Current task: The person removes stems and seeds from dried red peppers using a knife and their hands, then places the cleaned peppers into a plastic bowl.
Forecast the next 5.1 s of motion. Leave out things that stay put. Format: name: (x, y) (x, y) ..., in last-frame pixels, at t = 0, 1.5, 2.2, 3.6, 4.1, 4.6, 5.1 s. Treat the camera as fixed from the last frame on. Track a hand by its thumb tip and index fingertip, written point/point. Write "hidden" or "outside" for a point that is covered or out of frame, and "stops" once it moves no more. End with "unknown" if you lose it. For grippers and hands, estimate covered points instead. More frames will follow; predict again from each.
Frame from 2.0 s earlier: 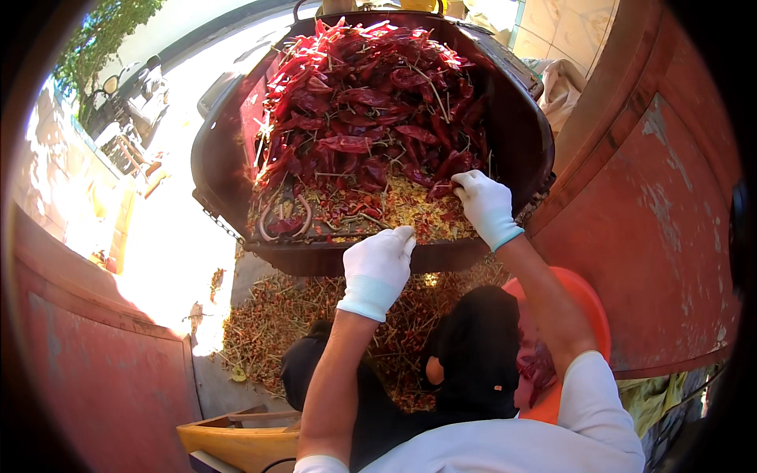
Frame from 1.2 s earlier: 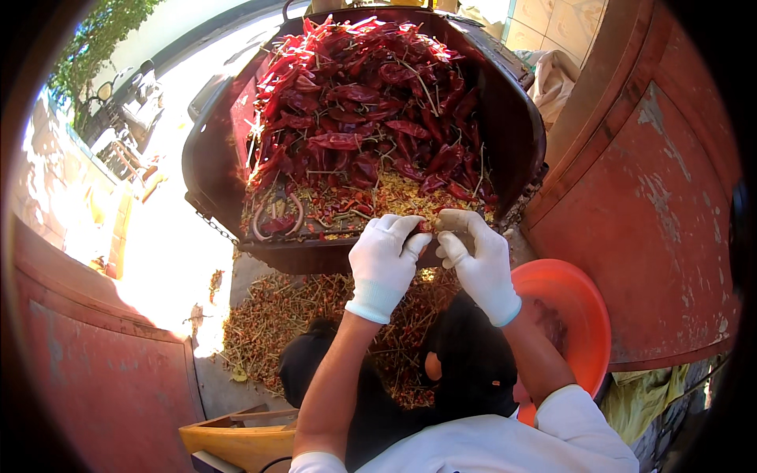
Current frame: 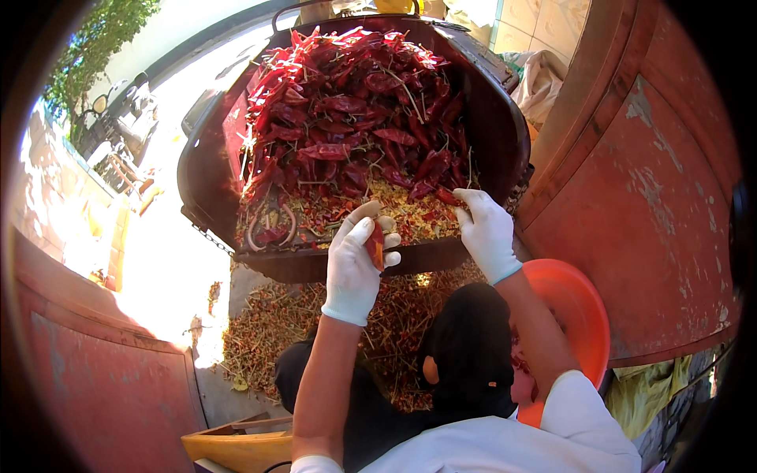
dried red pepper: (448, 197) (420, 246) (431, 247) (397, 218) (371, 211) (376, 221) hidden
dried red pepper: (271, 235) (271, 235) (271, 235) hidden (280, 237) (286, 227) (363, 229)
left hand: (364, 224)/(374, 206) (422, 258)/(418, 244) (432, 256)/(434, 260) (295, 210)/(287, 201) (291, 243)/(268, 231) (289, 235)/(277, 227) (362, 240)/(354, 226)
right hand: (458, 211)/(458, 194) (432, 249)/(428, 234) (440, 254)/(430, 236) (403, 210)/(389, 206) (378, 213)/(367, 201) (380, 225)/(370, 215) (368, 227)/(364, 214)

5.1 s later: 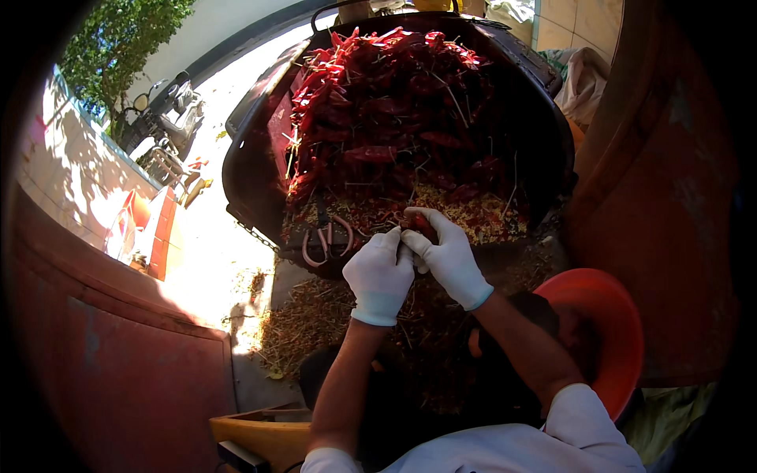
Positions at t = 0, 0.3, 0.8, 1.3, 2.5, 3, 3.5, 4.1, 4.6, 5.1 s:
dried red pepper: (405, 234) (421, 228) (430, 239) (424, 235) (424, 241) (418, 241) (413, 250) (423, 235) (426, 226) (445, 213)
left hand: (404, 243)/(397, 229) (413, 238)/(409, 223) (412, 238)/(413, 235) (379, 227)/(381, 220) (415, 241)/(416, 231) (407, 240)/(410, 238) (402, 232)/(409, 241) (399, 232)/(405, 225) (348, 226)/(340, 220) (334, 248)/(314, 229)
right hand: (410, 231)/(407, 218) (430, 217)/(427, 214) (419, 249)/(421, 257) (420, 249)/(413, 235) (422, 251)/(423, 248) (421, 251)/(425, 250) (415, 257)/(418, 251) (423, 241)/(422, 245) (428, 231)/(425, 222) (442, 217)/(438, 211)

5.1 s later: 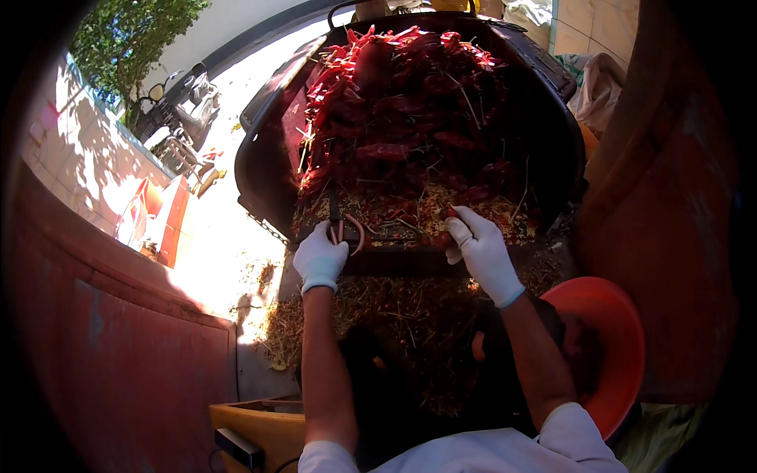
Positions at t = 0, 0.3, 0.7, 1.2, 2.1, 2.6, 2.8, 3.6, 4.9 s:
scissors with pinkish loop handles: (338, 222) (337, 210) (376, 232) (423, 233) (422, 240) (427, 240) (414, 242) (339, 208) (337, 218)
dried red pepper: (452, 214) (451, 215) (446, 216) (449, 221) (447, 232) (443, 232) (442, 222) hidden hidden
left hand: (343, 244)/(324, 223) (341, 239)/(327, 211) (398, 235)/(384, 215) (422, 251)/(416, 220) (421, 262)/(418, 217) (424, 259)/(419, 230) (424, 245)/(411, 227) (341, 211)/(328, 210) (433, 225)/(430, 215)
right hand: (450, 217)/(446, 212) (452, 219)/(445, 212) (454, 220)/(441, 210) (450, 226)/(439, 220) (449, 236)/(440, 224) (442, 226)/(439, 225) (446, 220)/(437, 221) (577, 304)/(581, 285) (498, 171)/(500, 166)

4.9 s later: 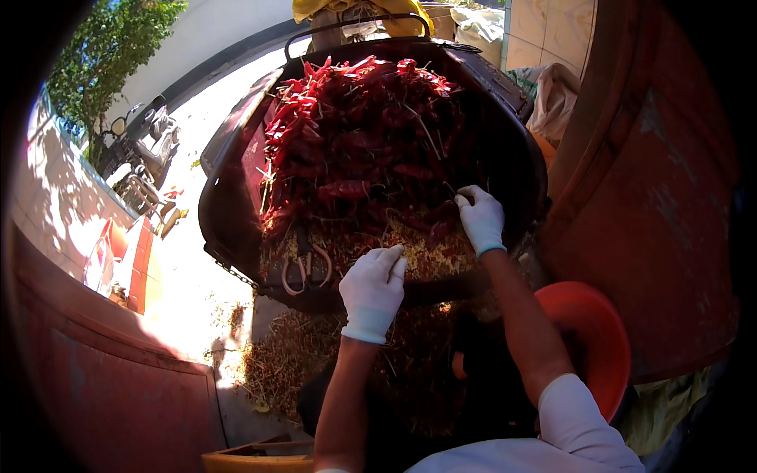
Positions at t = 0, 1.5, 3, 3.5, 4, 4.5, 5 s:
dried red pepper: (447, 207) (411, 250) (370, 277) (373, 272) (375, 276) (348, 296) (359, 294)
dried red pepper: hidden hidden (438, 232) (419, 248) (398, 257) (342, 278) hidden
left hand: (401, 259)/(397, 249) (415, 262)/(404, 225) (354, 251)/(363, 236) (395, 256)/(391, 247) (391, 261)/(391, 255) (326, 251)/(346, 247) (349, 250)/(367, 248)
right hand: (460, 196)/(461, 191) (422, 240)/(423, 235) (456, 207)/(449, 218) (419, 240)/(417, 240) (412, 246)/(405, 247) (451, 221)/(451, 207) (440, 223)/(444, 209)

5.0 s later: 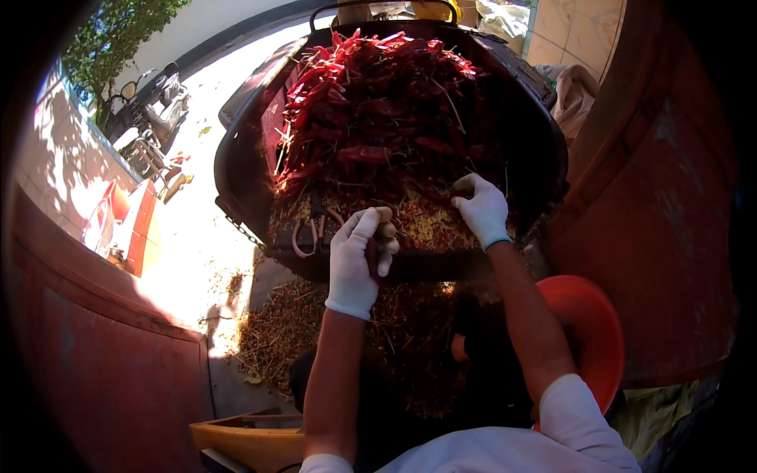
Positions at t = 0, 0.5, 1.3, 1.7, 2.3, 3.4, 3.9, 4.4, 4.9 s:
dried red pepper: (457, 196) (417, 216) (409, 223) (408, 218) (404, 231) (405, 237) (406, 239) (370, 224) (361, 218)
left hand: (368, 211)/(385, 212) (412, 223)/(405, 211) (403, 218)/(407, 210) (406, 221)/(407, 211) (401, 232)/(399, 225) (397, 242)/(396, 233) (403, 244)/(401, 235) (355, 214)/(371, 200) (375, 215)/(371, 192)
right hand: (454, 199)/(459, 186) (426, 228)/(431, 213) (417, 229)/(417, 217) (428, 220)/(423, 216) (417, 228)/(413, 210) (410, 240)/(412, 229) (417, 230)/(417, 226) (445, 194)/(447, 185) (446, 195)/(451, 186)

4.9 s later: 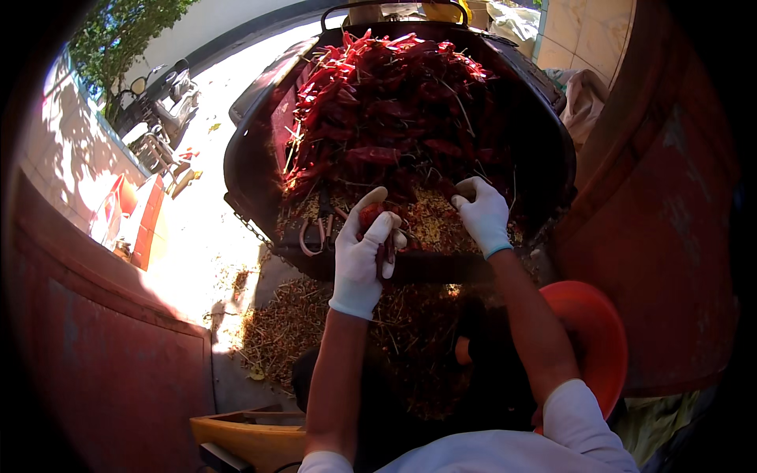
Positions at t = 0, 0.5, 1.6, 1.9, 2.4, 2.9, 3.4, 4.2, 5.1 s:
dried red pepper: (450, 192) (401, 219) (426, 233) (387, 220) hidden hidden hidden hidden hidden
dried red pepper: hidden hidden hidden hidden (481, 188) (461, 182) (408, 221) (415, 238) (423, 224)
left hand: (384, 215)/(381, 193) (413, 221)/(406, 209) (429, 238)/(425, 230) (389, 216)/(402, 214) (364, 217)/(380, 241) (400, 220)/(406, 214) (420, 225)/(411, 217) (417, 247)/(409, 235) (432, 238)/(425, 217)
right hand: (456, 198)/(461, 188) (417, 236)/(421, 219) (453, 212)/(441, 209) (469, 200)/(464, 189) (480, 198)/(486, 188) (467, 189)/(474, 174) (426, 236)/(426, 215) (424, 228)/(427, 222) (432, 226)/(428, 207)

